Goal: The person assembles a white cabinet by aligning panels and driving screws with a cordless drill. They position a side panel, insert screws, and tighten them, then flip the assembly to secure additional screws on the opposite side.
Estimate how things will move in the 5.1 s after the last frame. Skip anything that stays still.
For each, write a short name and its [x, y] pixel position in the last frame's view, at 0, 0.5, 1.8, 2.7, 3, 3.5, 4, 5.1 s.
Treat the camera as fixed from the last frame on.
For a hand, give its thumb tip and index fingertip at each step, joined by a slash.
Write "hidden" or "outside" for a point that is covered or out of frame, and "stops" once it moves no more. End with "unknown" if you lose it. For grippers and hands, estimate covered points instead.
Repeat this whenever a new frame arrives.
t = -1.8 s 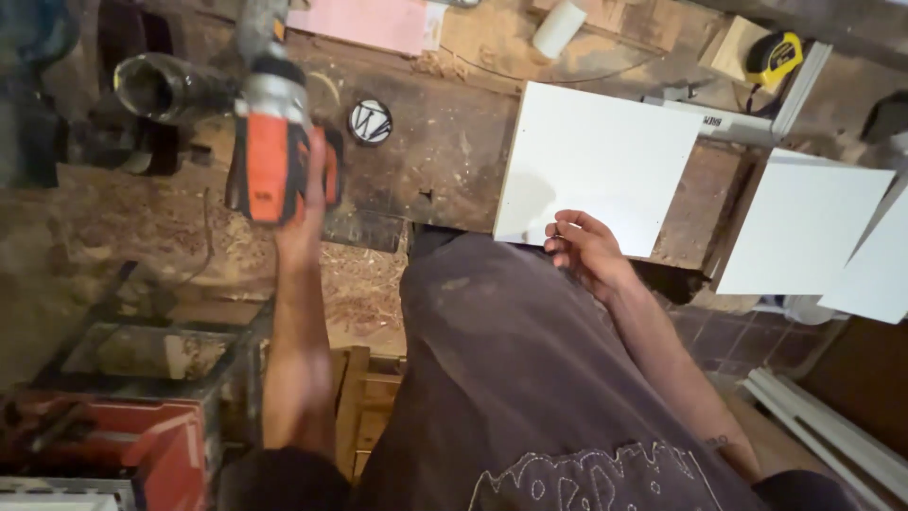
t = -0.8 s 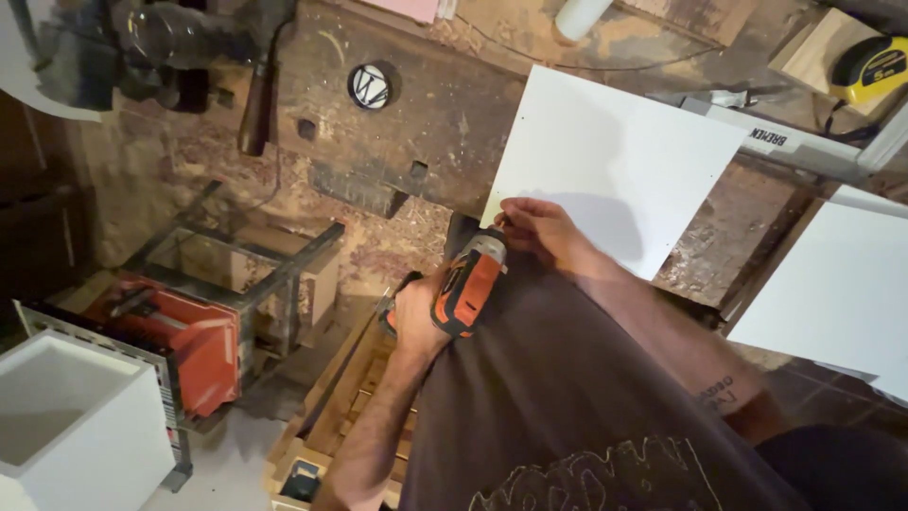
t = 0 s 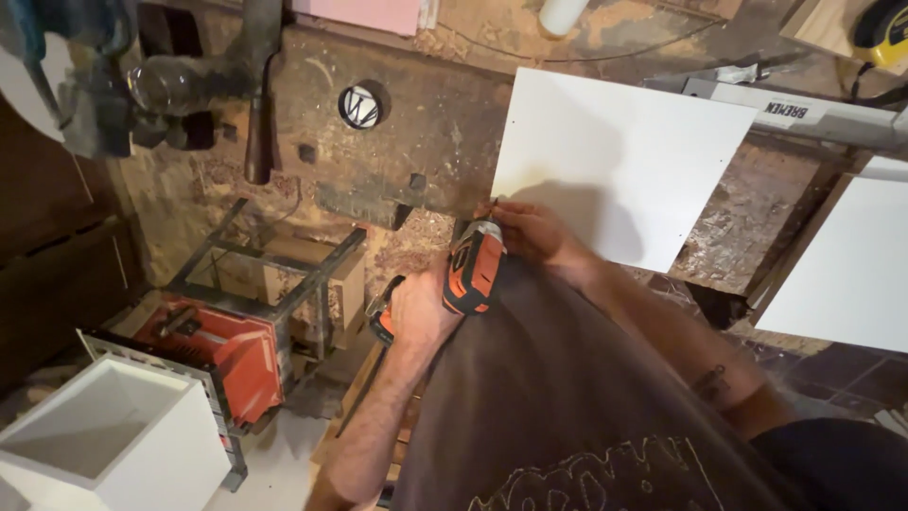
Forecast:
orange cordless drill: [471, 270] [482, 247] [303, 286] [435, 242] [464, 207] [490, 178] [504, 164] [252, 186]
white panel with pilot holes: [619, 168] [619, 168] [619, 168] [619, 168] [619, 168] [619, 168] [619, 168] [612, 213]
black screw: [495, 203] [495, 202] [523, 214] stops
black screw: hidden hidden hidden [500, 164] [513, 141] [516, 127] [516, 131] [510, 198]
left hand: [466, 277]/[454, 268] [474, 258]/[460, 249] [329, 287]/[318, 270] [434, 238]/[434, 221] [467, 214]/[459, 194] [492, 187]/[470, 174] [494, 173]/[476, 170] [268, 165]/[282, 170]
right hand: [488, 207]/[482, 203] [503, 202]/[490, 206] [361, 129]/[339, 111] [500, 165]/[490, 166] [513, 140]/[499, 145] [519, 136]/[513, 133] [523, 143]/[511, 140] [536, 203]/[552, 191]

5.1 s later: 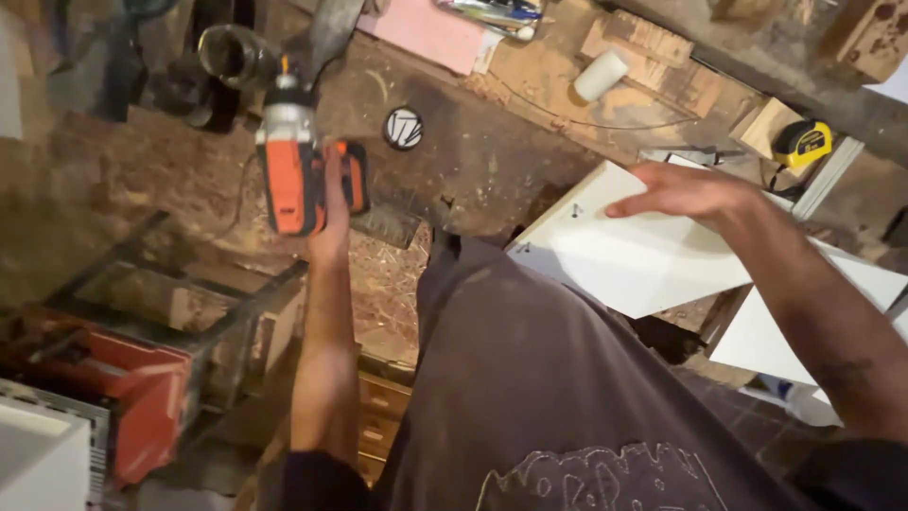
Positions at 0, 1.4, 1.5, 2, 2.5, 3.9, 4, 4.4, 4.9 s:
orange cordless drill: [294, 170] [308, 144] stops
white panel with pilot holes: [638, 241] [609, 289] [612, 290] [582, 277] [551, 254] [481, 304] [405, 329] [311, 397] [348, 365]
white panel with raw edge: [794, 319] [794, 319] [794, 319] [794, 319] [794, 319] [866, 332] [819, 317] [607, 266] [584, 213]
left hand: [322, 151]/[328, 160] [495, 253]/[509, 233] [495, 253]/[511, 234] [513, 261]/[530, 242] [517, 258]/[536, 240] [382, 320]/[372, 309] [322, 366]/[302, 371] [200, 450]/[206, 424] [237, 412]/[231, 404]
right hand: [607, 214]/[610, 210] [532, 306]/[517, 269] [543, 303]/[527, 271] [698, 358]/[720, 330] [773, 371]/[808, 365] outside outside [628, 201]/[641, 169] [595, 146]/[607, 150]

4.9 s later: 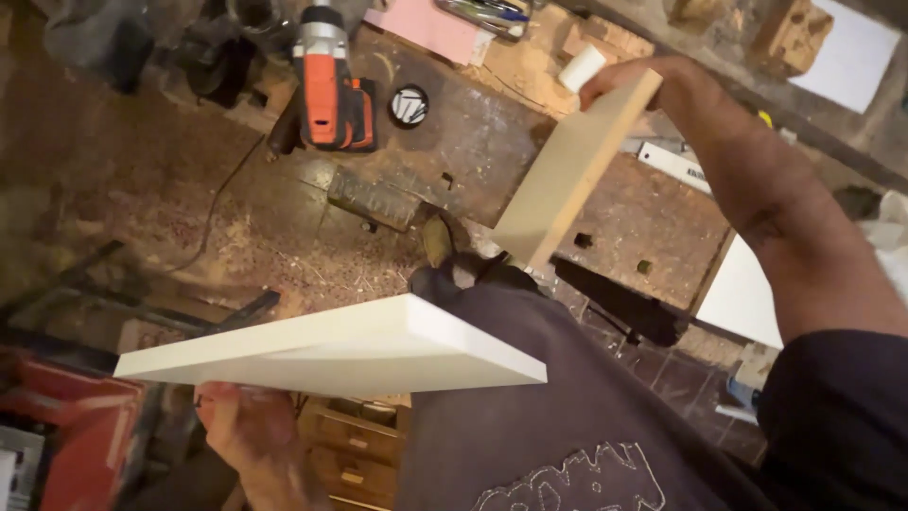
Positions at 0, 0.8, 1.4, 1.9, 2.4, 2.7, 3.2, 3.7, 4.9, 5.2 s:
white panel with pilot holes: [340, 351] [400, 301] [461, 298] [578, 224] [596, 212] [611, 219] [618, 212] [606, 211] stops
white panel with raw edge: [577, 170] [584, 182] [702, 159] [715, 149] [727, 143] [731, 148] [746, 136] [744, 140] [738, 142] [734, 142]
left hand: [219, 388]/[213, 379] [259, 297]/[253, 260] [406, 159]/[446, 147] [542, 81]/[572, 124] [598, 76]/[604, 128] [612, 96]/[610, 122] [632, 87]/[630, 103] [611, 99]/[614, 116] [612, 105]/[607, 122] [612, 101]/[607, 120]
right hand: [583, 108]/[594, 111] [635, 143]/[626, 106] [684, 154]/[700, 123] [689, 143]/[696, 138] [666, 149]/[689, 135] [674, 155]/[682, 134] [643, 145]/[632, 112] [635, 152]/[635, 126] [642, 152]/[632, 117] [636, 159]/[631, 130]

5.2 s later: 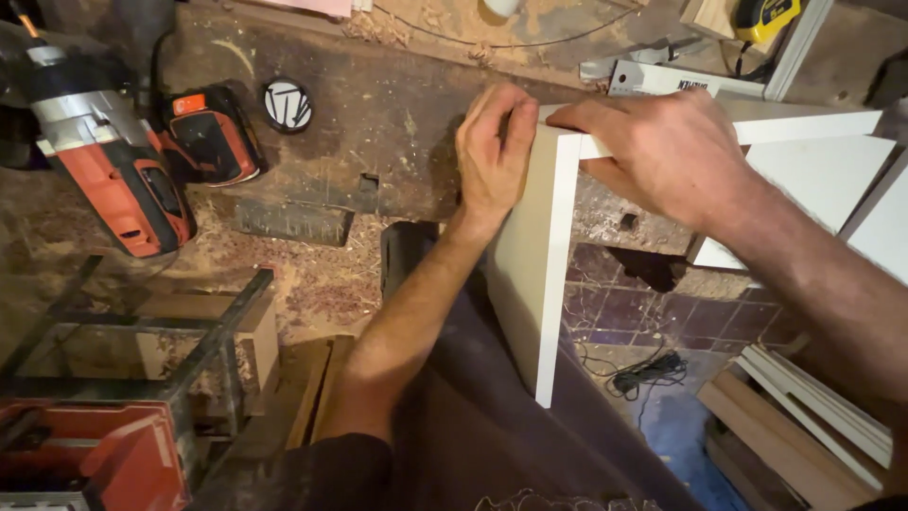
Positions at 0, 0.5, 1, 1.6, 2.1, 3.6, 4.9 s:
white panel with pilot holes: [533, 258] [529, 233] [528, 210] [523, 214] [523, 212] [525, 215] [522, 190]
white panel with raw edge: [717, 125] [701, 87] [675, 47] [659, 25] [668, 42] [669, 50] [662, 39]
left hand: [526, 107]/[531, 117] [526, 131]/[527, 99] [506, 151]/[506, 75] [506, 150]/[501, 76] [506, 148]/[503, 80] stops
right hand: [582, 157]/[571, 118] [598, 123]/[560, 109] [602, 111]/[557, 84] [582, 78]/[546, 63] [576, 104]/[547, 78] [589, 104]/[535, 85] [569, 105]/[538, 125]

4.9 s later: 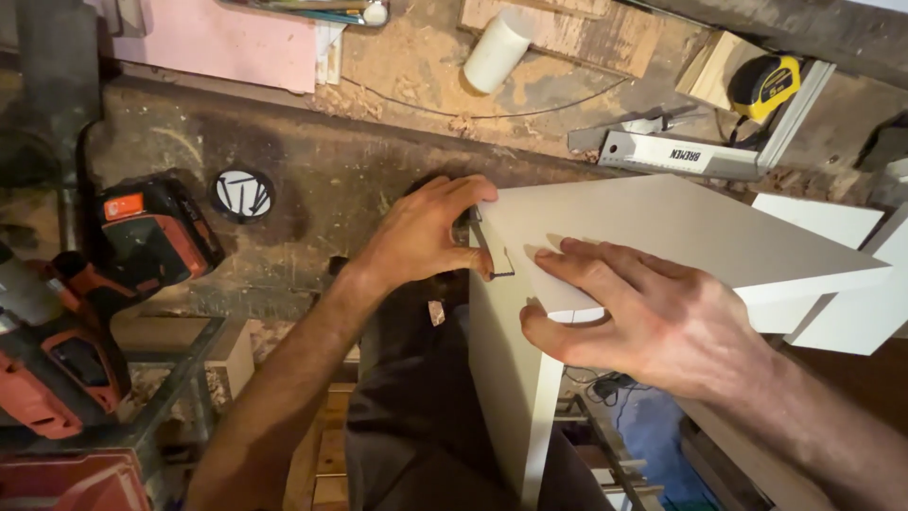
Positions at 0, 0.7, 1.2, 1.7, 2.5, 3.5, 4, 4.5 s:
orange cordless drill: [54, 348] [54, 348] [54, 348] [54, 348] [54, 348] [310, 341] [330, 312] [335, 306]
white panel with pilot holes: [514, 352] [517, 353] [520, 357] [518, 360] [513, 368] [490, 355] [485, 352] [494, 342]
white panel with raw edge: [678, 238] [687, 233] [696, 236] [690, 242] [681, 250] [627, 246] [618, 245] [627, 243]
left hand: [493, 272]/[492, 202] [498, 271]/[493, 202] [495, 271]/[495, 200] [494, 281]/[499, 198] [173, 339]/[79, 343] [335, 335]/[370, 325] [402, 340]/[392, 334] [404, 341]/[362, 356]
right hand: [568, 282]/[534, 317] [558, 294]/[538, 319] [587, 281]/[540, 320] [612, 277]/[540, 317] [613, 278]/[542, 316] [602, 276]/[537, 316] [574, 281]/[528, 318] [567, 329]/[573, 240]

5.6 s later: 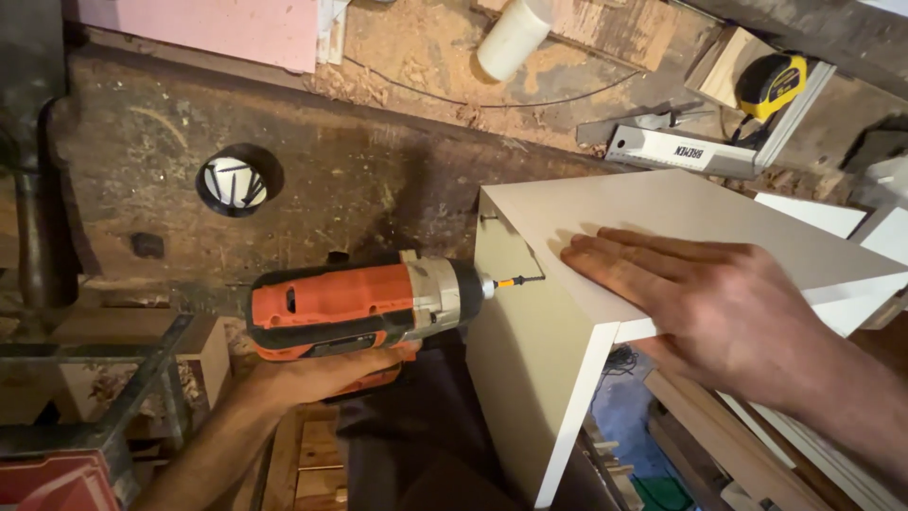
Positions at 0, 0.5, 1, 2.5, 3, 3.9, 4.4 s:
orange cordless drill: [357, 308] [353, 307] [348, 303] [365, 313] [357, 319] [351, 320] [339, 317]
white panel with pilot holes: [533, 348] [532, 343] [531, 342] [551, 329] [549, 325] [539, 329] [538, 328]
white panel with raw edge: [688, 244] [688, 241] [686, 242] [712, 223] [706, 223] stops
left hand: [403, 344]/[414, 340] [399, 346]/[400, 336] [398, 347]/[408, 338] [406, 359]/[428, 337] [398, 418]/[417, 388] [351, 326]/[396, 330] [351, 332]/[391, 333]
right hand: [670, 309]/[568, 250] [666, 289]/[572, 246] [669, 288]/[567, 246] [672, 290]/[591, 242] [663, 291]/[592, 242] [666, 290]/[582, 243] [654, 286]/[580, 243]

